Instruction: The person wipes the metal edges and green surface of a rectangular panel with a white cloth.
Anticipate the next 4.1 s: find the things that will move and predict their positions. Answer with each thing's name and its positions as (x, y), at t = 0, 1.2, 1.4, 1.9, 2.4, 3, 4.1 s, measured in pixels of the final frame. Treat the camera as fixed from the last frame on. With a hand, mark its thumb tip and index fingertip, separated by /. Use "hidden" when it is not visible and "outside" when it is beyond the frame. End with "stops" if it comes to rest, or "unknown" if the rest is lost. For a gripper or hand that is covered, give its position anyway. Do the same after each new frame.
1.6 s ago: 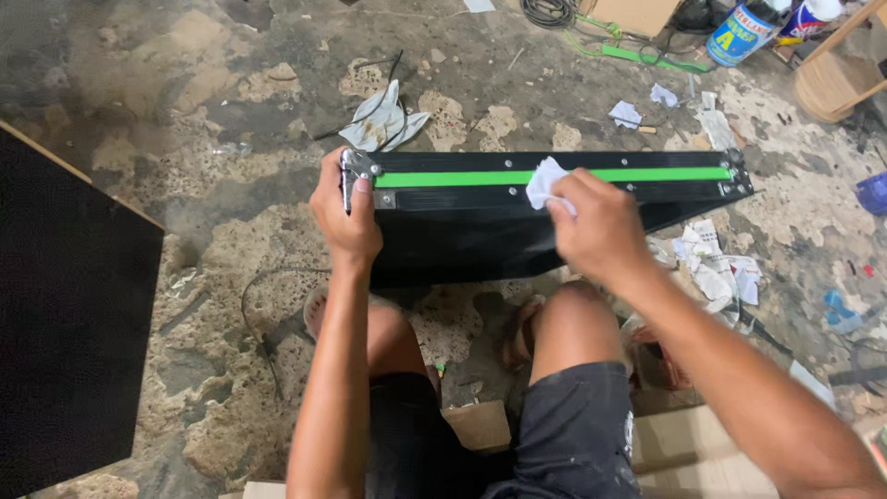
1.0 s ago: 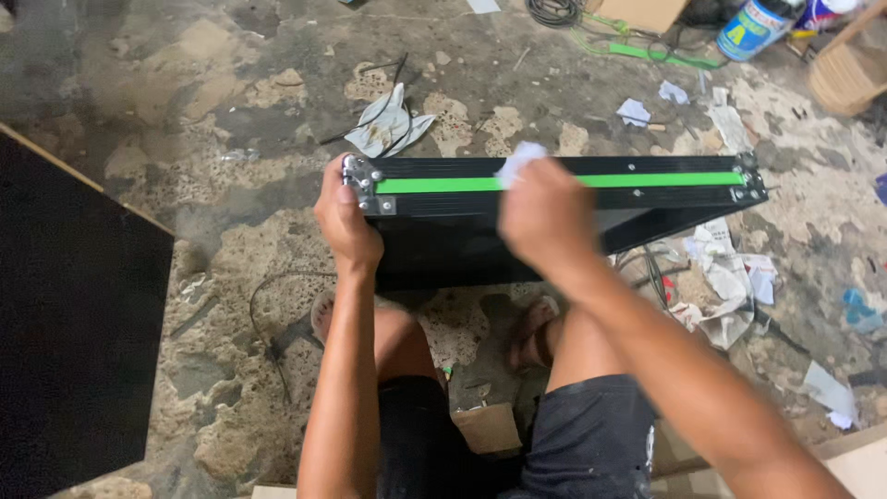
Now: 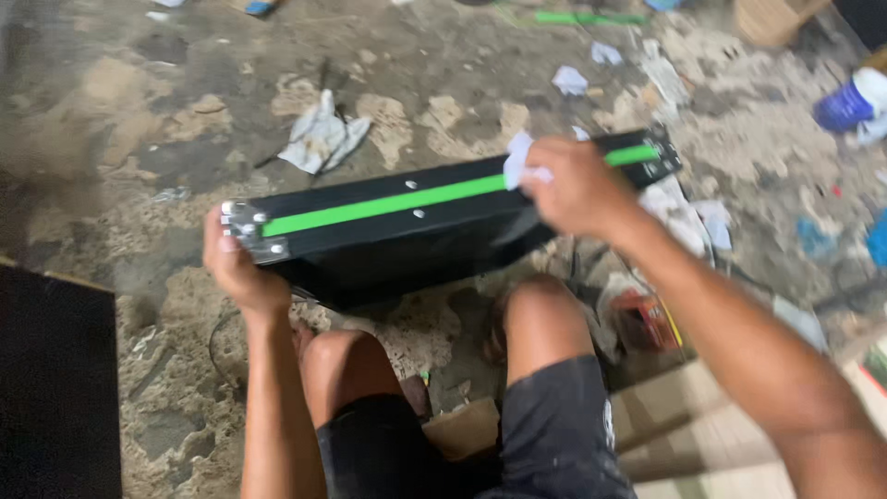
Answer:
white wiping cloth: (524, 162) (555, 141) (461, 156) (562, 163) (584, 166) (445, 177) (668, 136)
left hand: (225, 236)/(252, 205) (231, 244)/(245, 207) (234, 235)/(246, 206) (232, 239)/(250, 211) (231, 241)/(255, 217) (229, 247)/(251, 224) (216, 241)/(239, 216)
right hand: (524, 181)/(529, 181) (555, 148)/(563, 145) (470, 172)/(473, 169) (574, 181)/(566, 187) (573, 185)/(583, 192) (449, 197)/(451, 210) (661, 146)/(664, 148)

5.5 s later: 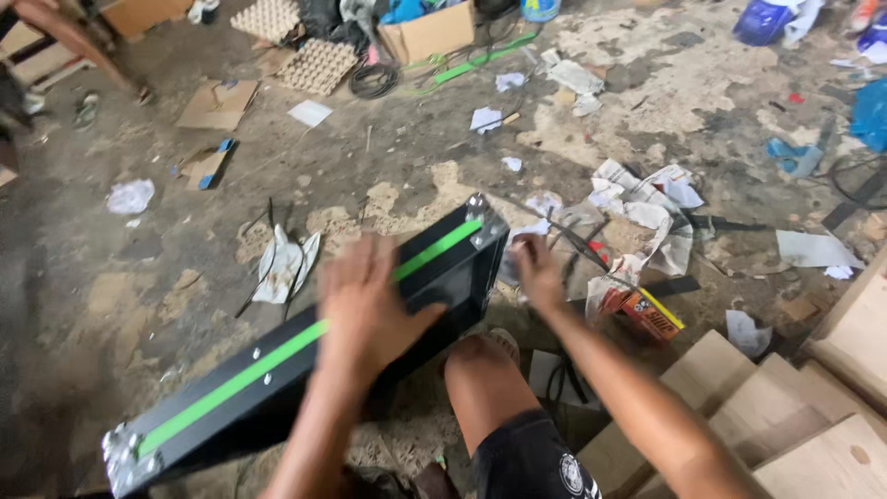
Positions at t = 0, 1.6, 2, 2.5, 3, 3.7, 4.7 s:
black rectangular case with green stripe: (319, 353) (258, 359) (364, 349) (373, 348) (379, 346) (373, 344) (366, 352)
white wiping cloth: (527, 238) (416, 289) (473, 304) (461, 250) (442, 281) (430, 278) (450, 282)
left hand: (439, 316)/(389, 234) outside (192, 460)/(163, 434) (197, 450)/(177, 425) (199, 454)/(179, 426) (193, 454)/(181, 427) (191, 451)/(179, 431)
right hand: (512, 245)/(511, 239) (404, 242)/(400, 264) (464, 265)/(461, 289) (454, 278)/(456, 256) (447, 287)/(439, 284) (429, 277)/(424, 278) (454, 297)/(450, 298)

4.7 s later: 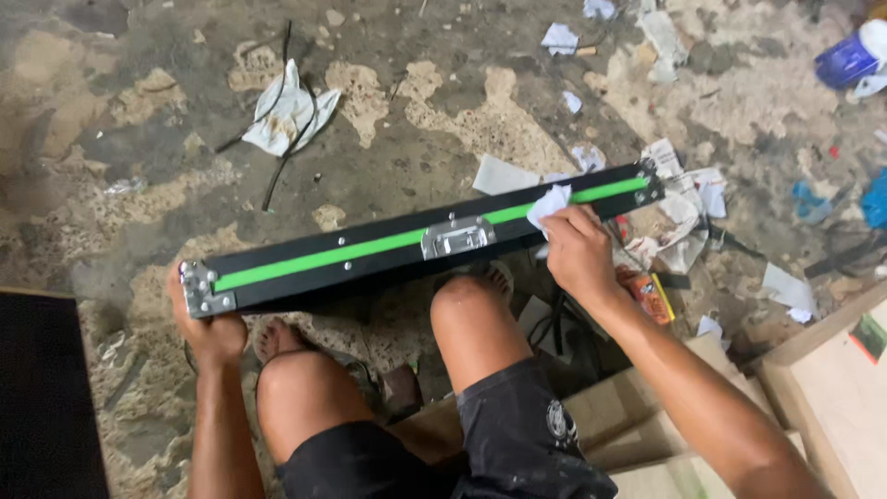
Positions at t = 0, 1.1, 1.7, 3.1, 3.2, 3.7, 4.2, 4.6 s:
black rectangular case with green stripe: (432, 248) (437, 248) (431, 245) (424, 248) (425, 247) (421, 248) (411, 251) (411, 250)
white wiping cloth: (550, 208) (576, 192) (455, 199) (416, 210) (389, 216) (291, 242) (185, 268) (322, 223)
right hand: (549, 226)/(541, 224) (581, 204)/(574, 200) (462, 206)/(460, 210) (429, 212)/(436, 220) (397, 211)/(404, 217) (307, 238)/(322, 248) (198, 266)/(207, 267) (340, 230)/(350, 239)

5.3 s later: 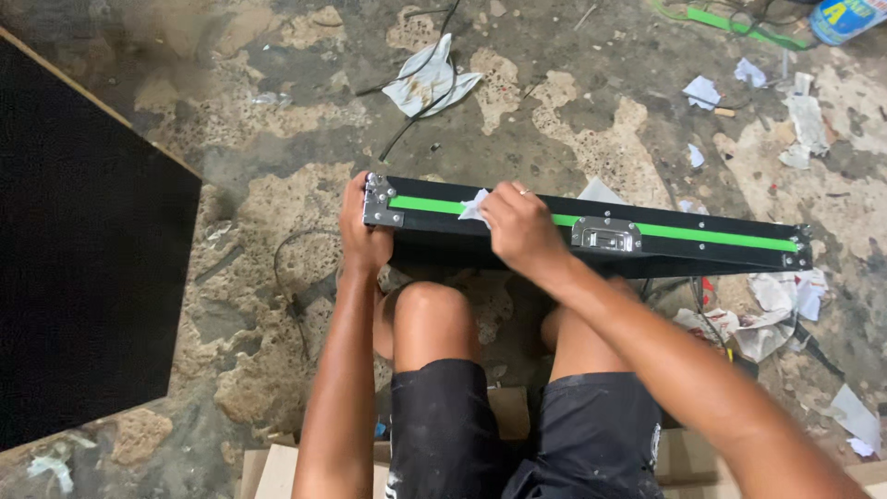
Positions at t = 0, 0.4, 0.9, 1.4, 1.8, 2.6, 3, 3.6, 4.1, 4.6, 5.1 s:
black rectangular case with green stripe: (579, 234) (577, 234) (577, 230) (568, 232) (567, 231) (570, 235) (574, 234) (571, 231) (579, 233) (592, 232) (601, 223)
white wiping cloth: (475, 207) (503, 215) (529, 211) (524, 215) (504, 225) (509, 229) (489, 204) (517, 210) (487, 207) (589, 218) (582, 212)
left hand: (381, 206)/(378, 177) (377, 206)/(375, 176) (379, 201)/(378, 174) (372, 203)/(370, 177) (381, 203)/(372, 177) (381, 204)/(373, 179) (389, 205)/(377, 174) (385, 201)/(376, 178) (381, 205)/(376, 176) (383, 232)/(364, 180) (532, 243)/(548, 221)
right hand: (488, 211)/(491, 217) (509, 216)/(515, 223) (526, 211)/(533, 220) (530, 219)/(530, 221) (508, 234)/(510, 235) (515, 237)/(514, 242) (492, 217)/(499, 226) (520, 218)/(523, 223) (495, 210)/(502, 219) (587, 203)/(589, 203) (585, 198)/(585, 197)

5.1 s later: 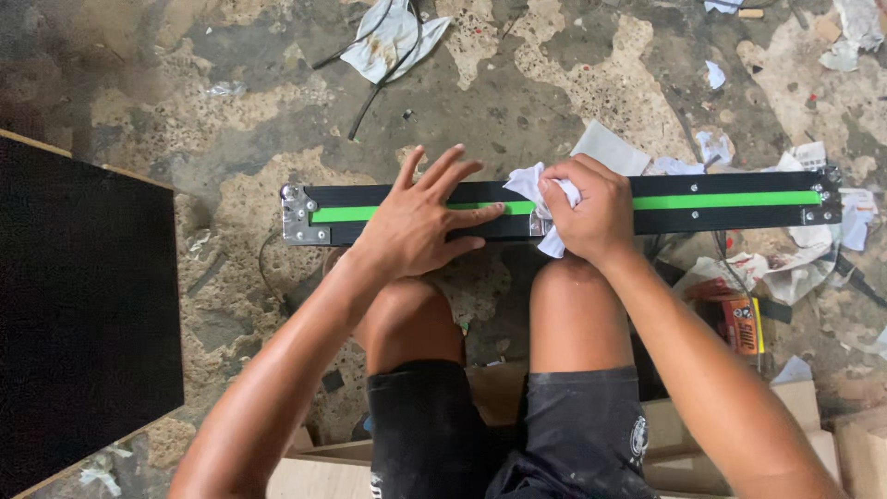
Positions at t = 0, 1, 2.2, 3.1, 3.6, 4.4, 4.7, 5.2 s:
left hand: (481, 243)/(498, 215) (460, 248)/(471, 213) (495, 253)/(495, 205) (474, 256)/(480, 226) (440, 218)/(454, 202) (505, 216)/(520, 190) (499, 214)/(527, 173) (510, 221)/(527, 186)

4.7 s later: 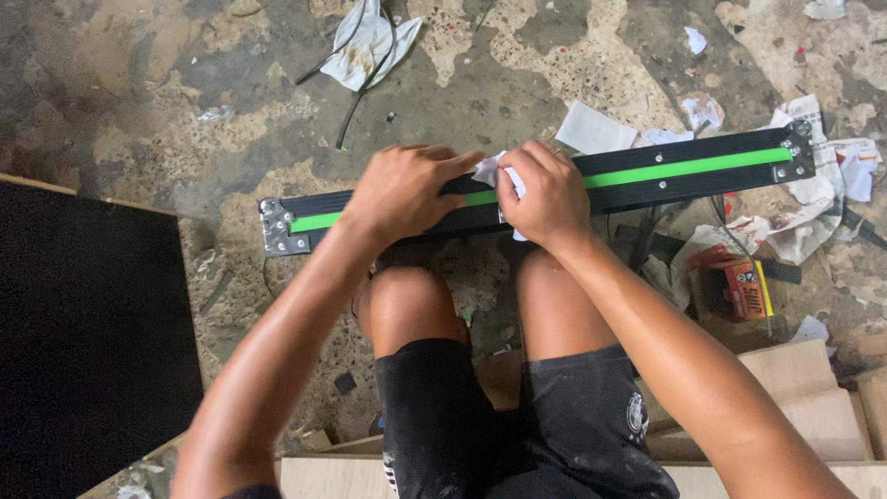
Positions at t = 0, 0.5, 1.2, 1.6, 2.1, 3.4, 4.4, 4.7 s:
black rectangular case with green stripe: (538, 194) (536, 197) (544, 194) (541, 191) (537, 193) (521, 205) (528, 196) (514, 203)
white wiping cloth: (500, 176) (508, 183) (500, 175) (498, 174) (489, 179) (367, 212) (479, 170) (562, 161)
left hand: (461, 202)/(483, 159) (472, 208)/(485, 172) (462, 205)/(473, 168) (472, 200)/(478, 163) (403, 194)/(395, 186) (322, 161)/(343, 149) (370, 162)/(366, 156) (363, 165)/(363, 162)
right hand: (501, 166)/(499, 165) (500, 173)/(503, 168) (501, 167)/(502, 169) (498, 167)/(500, 164) (492, 189)/(492, 183) (384, 219)/(381, 219) (489, 181)/(485, 181) (574, 172)/(566, 165)

